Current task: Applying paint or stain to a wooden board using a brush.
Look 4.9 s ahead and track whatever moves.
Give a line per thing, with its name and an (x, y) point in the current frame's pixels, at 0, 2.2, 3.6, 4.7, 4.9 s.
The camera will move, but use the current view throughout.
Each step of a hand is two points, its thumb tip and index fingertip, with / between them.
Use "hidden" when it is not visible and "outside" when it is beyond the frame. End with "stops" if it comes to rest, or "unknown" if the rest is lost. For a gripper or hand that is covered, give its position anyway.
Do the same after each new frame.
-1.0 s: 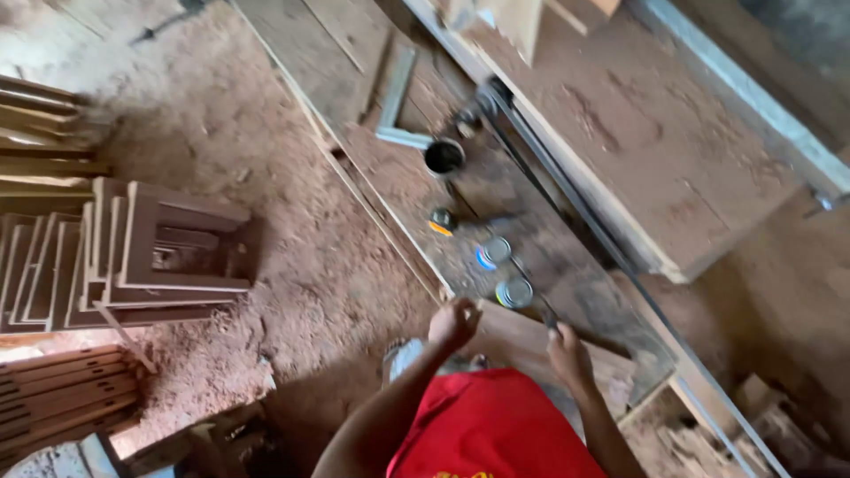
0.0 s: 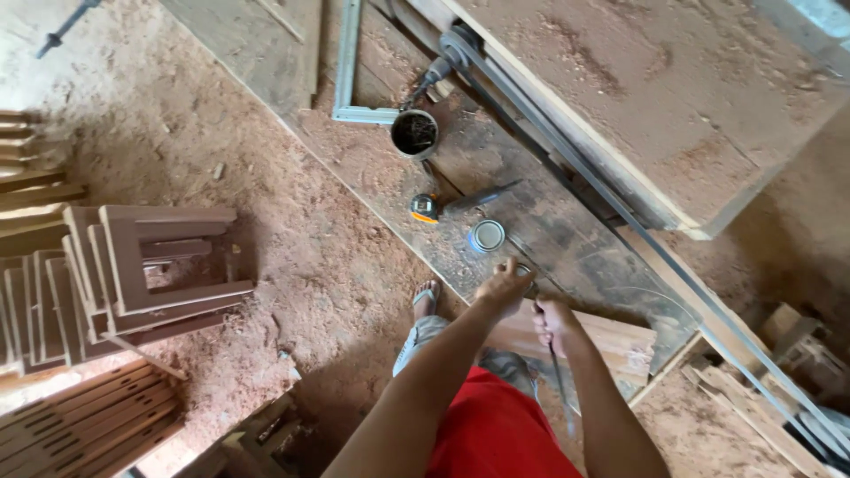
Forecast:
blue-labelled tin of reddish paste: (485, 239) (485, 239) (500, 300) (519, 296) (518, 295)
yellow-labelled tin of pale paste: (521, 280) (553, 263) stops
round metal tin lid: (522, 274) (586, 298) stops
round metal tin lid: (489, 235) (489, 235) (508, 291) (535, 287) (534, 286)
long metal blade with black grip: (549, 343) (610, 465) (541, 297) (535, 331) (534, 322)
left hand: (510, 298)/(530, 272) (522, 291)/(540, 264) (495, 323)/(507, 285) (512, 306)/(530, 291) (520, 308)/(527, 295)
right hand: (541, 296)/(536, 306) (611, 454)/(597, 461) (547, 310)/(553, 306) (533, 319)/(529, 334) (527, 316)/(526, 329)

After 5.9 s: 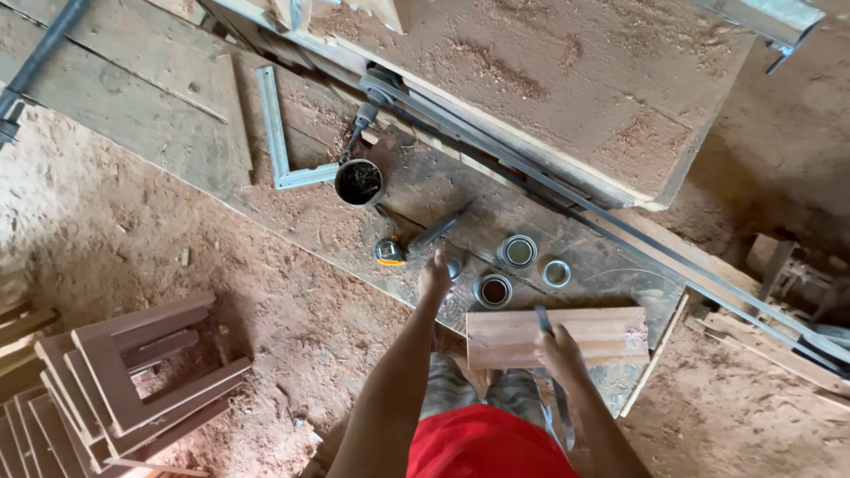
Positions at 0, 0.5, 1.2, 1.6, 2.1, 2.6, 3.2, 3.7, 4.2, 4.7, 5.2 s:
blue-labelled tin of reddish paste: (493, 291) (493, 291) (478, 327) (501, 376) (503, 374) (499, 382) (517, 390) (515, 373) (505, 369) (520, 375) (523, 381)
round metal tin lid: (450, 268) (433, 280) stops
long metal blade with black grip: (551, 348) (689, 397) (682, 391) (617, 384) (680, 447) (558, 417) outside (549, 399) (563, 392) (586, 388) (605, 387)
left hand: (444, 251)/(449, 266) (492, 318)/(475, 275) (496, 338)/(469, 298) (520, 384)/(494, 351) (514, 376)/(503, 358) (518, 375)/(491, 367) (532, 381)/(523, 401) (529, 371)/(524, 377) (535, 373)/(475, 358) (537, 374)/(496, 362) (538, 384)/(510, 366)
right hand: (543, 334)/(541, 339) (775, 426)/(680, 381) (682, 402)/(680, 377) (631, 379)/(614, 363) (577, 392)/(564, 378) (550, 436)/(540, 403) (597, 417)/(588, 400) (546, 420)/(536, 391) (557, 411)/(545, 385) (596, 394)/(582, 386) (604, 399)/(589, 377)

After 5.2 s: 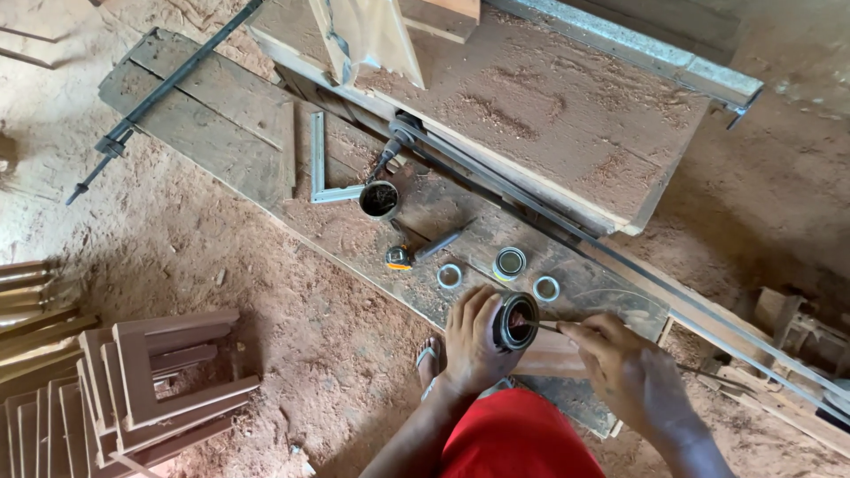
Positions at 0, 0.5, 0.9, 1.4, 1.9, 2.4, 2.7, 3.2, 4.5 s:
blue-labelled tin of reddish paste: (513, 321) (505, 313) (507, 314) (508, 314) (507, 317) (509, 316) (505, 316) (508, 322) (493, 290)
round metal tin lid: (449, 276) (449, 276) (449, 276) (449, 276) (449, 276) (449, 276) (449, 276) (449, 276) (471, 265)
long metal blade with black grip: (584, 337) (567, 351) (571, 347) (573, 343) (573, 344) (570, 341) (578, 348) (571, 348) (622, 418)
left hand: (526, 325)/(499, 293) (523, 320)/(481, 290) (521, 319)/(482, 290) (525, 320)/(484, 292) (529, 325)/(475, 287) (530, 320)/(477, 290) (528, 326)/(476, 285) (527, 345)/(504, 301) (471, 280)/(483, 261)
right hand: (584, 348)/(571, 328) (558, 361)/(550, 335) (573, 348)/(564, 320) (569, 349)/(553, 324) (572, 347)/(558, 324) (566, 347)/(553, 335) (561, 351)/(558, 330) (561, 364)/(559, 333) (621, 435)/(624, 416)

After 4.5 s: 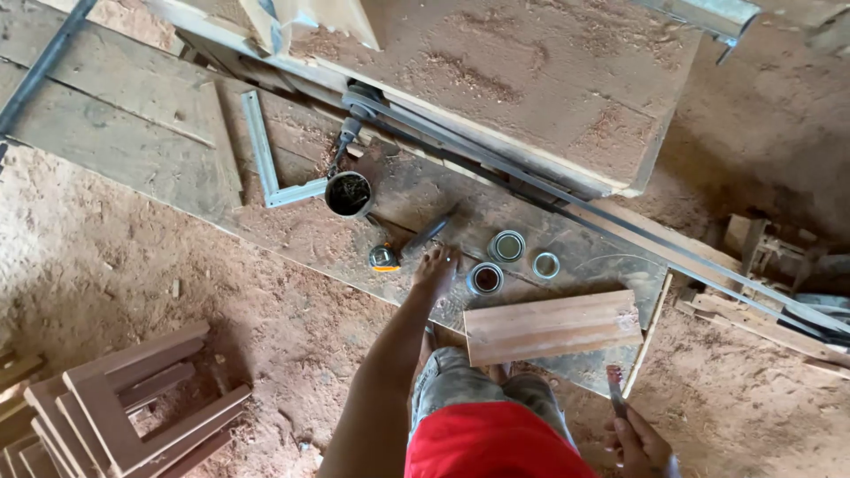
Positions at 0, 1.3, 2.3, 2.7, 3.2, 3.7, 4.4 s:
round metal tin lid: (445, 259) hidden (477, 299) stops
long metal blade with black grip: (620, 409) (635, 400) (621, 385) (620, 374) (641, 377) (621, 365) (623, 386)
short wooden board: (552, 328) (552, 328) (542, 341) stops
left hand: (446, 275)/(456, 252) (505, 282)/(469, 257) (478, 383)/(497, 358) (479, 370)/(499, 353) (491, 376)/(490, 366) (485, 378)/(489, 364) (478, 378)/(490, 361)
right hand: (622, 428)/(622, 405) (634, 417)/(620, 409) (619, 395)/(618, 369) (618, 381)/(615, 358) (647, 391)/(635, 365) (614, 376)/(610, 348) (626, 405)/(619, 378)

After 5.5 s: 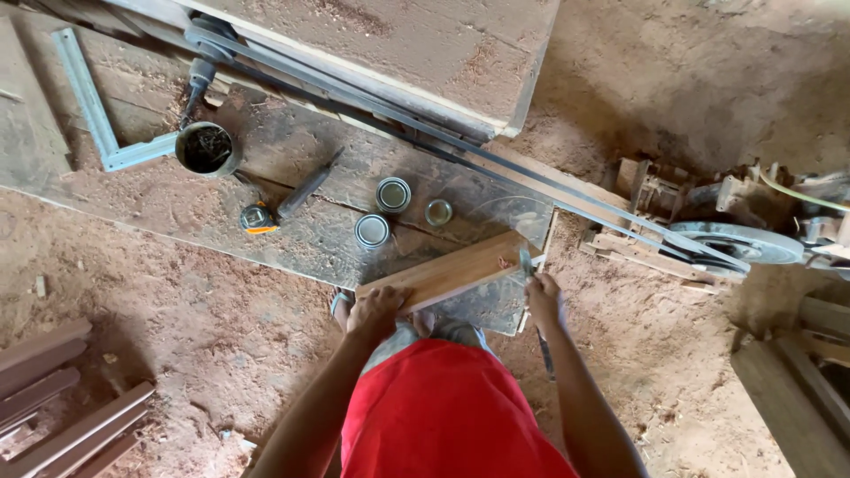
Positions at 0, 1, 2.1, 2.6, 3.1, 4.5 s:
yellow-labelled tin of pale paste: (393, 195) (393, 195) (393, 195) (393, 195) (401, 174) (462, 273)
long metal blade with black grip: (533, 292) (526, 301) (559, 342) (561, 331) (564, 320) (512, 295)
left hand: (390, 317)/(400, 300) (387, 314)/(405, 291) (427, 285)/(424, 265) (443, 214)/(442, 182) (411, 190)/(382, 151) (478, 264)/(470, 269)
right hand: (530, 280)/(529, 276) (523, 289)/(513, 292) (562, 339)/(548, 350) unknown

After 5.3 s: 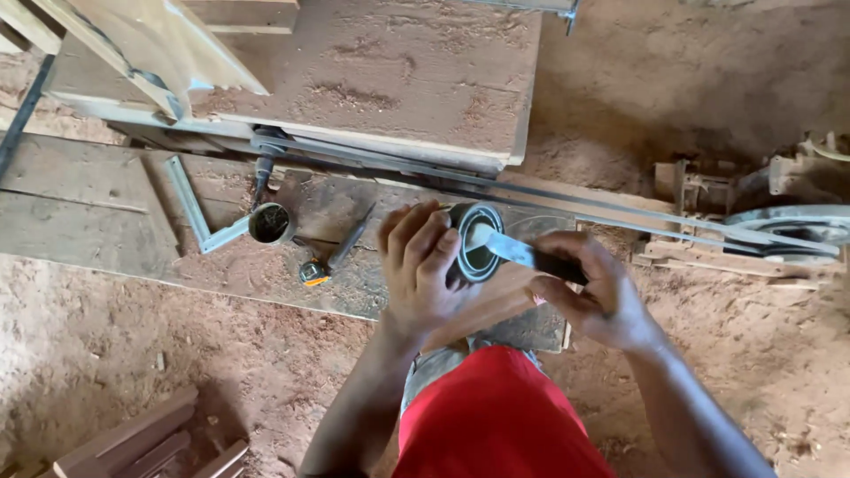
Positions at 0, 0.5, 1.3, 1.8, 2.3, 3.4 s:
yellow-labelled tin of pale paste: (474, 243) (462, 254) (455, 264) (448, 273) (444, 283) (431, 252)
long metal blade with black grip: (555, 266) (539, 267) (521, 268) (522, 270) (507, 278) (553, 262)
left hand: (478, 241)/(461, 227) (472, 252)/(442, 240) (482, 269)/(430, 248) (476, 277)/(421, 253) (466, 300)/(420, 251) (452, 258)/(421, 233)
right hand: (538, 277)/(535, 248) (514, 281)/(515, 244) (526, 277)/(513, 271) (527, 284)/(504, 265) (518, 289)/(501, 276) (542, 280)/(535, 248)

